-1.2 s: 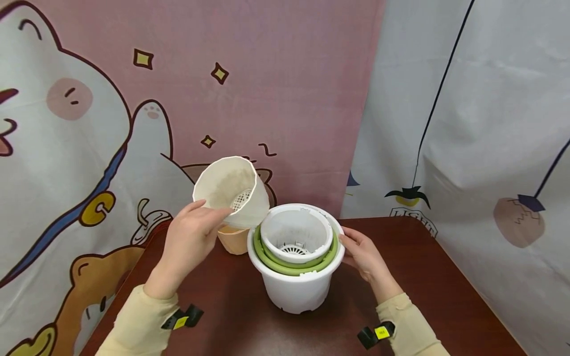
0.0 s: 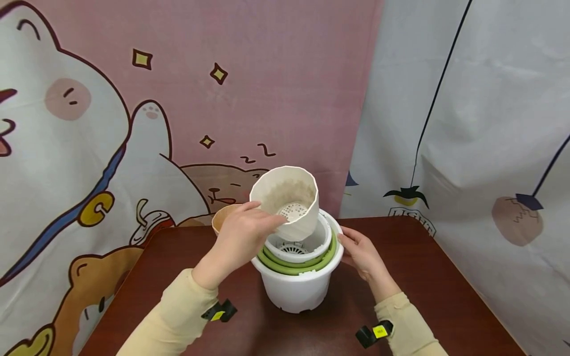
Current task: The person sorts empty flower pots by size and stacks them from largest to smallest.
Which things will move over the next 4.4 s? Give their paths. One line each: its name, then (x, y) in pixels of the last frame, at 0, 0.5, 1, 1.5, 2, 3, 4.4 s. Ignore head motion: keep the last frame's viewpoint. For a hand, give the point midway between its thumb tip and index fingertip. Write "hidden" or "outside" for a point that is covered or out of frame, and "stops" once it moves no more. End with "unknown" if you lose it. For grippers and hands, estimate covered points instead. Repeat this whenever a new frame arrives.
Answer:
cream faceted flower pot: (286, 202) (292, 215) (293, 221) (294, 224) (295, 226) stops
left hand: (283, 223) (291, 233) (293, 241) (294, 246) (294, 246) (292, 247) (252, 233)

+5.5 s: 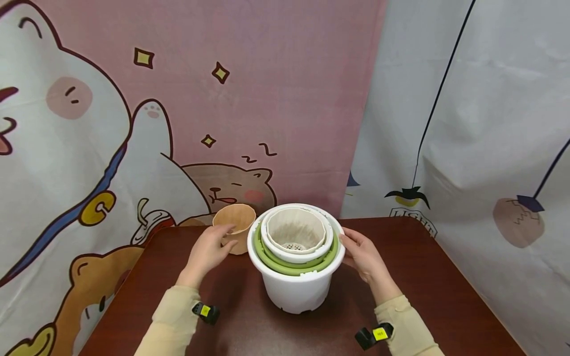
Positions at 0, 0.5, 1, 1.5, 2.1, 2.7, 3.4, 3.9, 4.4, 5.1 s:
peach-orange flower pot: (235, 226) (235, 226) (235, 226) (235, 226) (235, 226) (235, 227) (233, 231) (226, 233) (219, 227) (216, 213)
left hand: (242, 235) (242, 229) (250, 228) (252, 229) (248, 234) (246, 238) (242, 242) (232, 244) (224, 240) (219, 227)

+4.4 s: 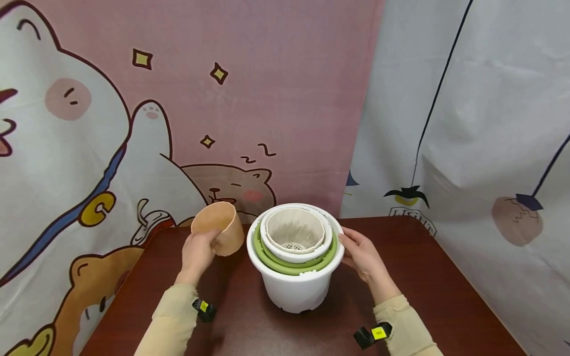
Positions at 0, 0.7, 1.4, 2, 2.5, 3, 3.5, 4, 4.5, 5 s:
peach-orange flower pot: (218, 227) (215, 213) (221, 200) (230, 189) (243, 182) (259, 178) (273, 177) (283, 184) (291, 198) (296, 213)
left hand: (223, 240) (219, 228) (222, 216) (230, 209) (242, 204) (254, 199) (267, 201) (279, 208) (286, 217) (292, 227)

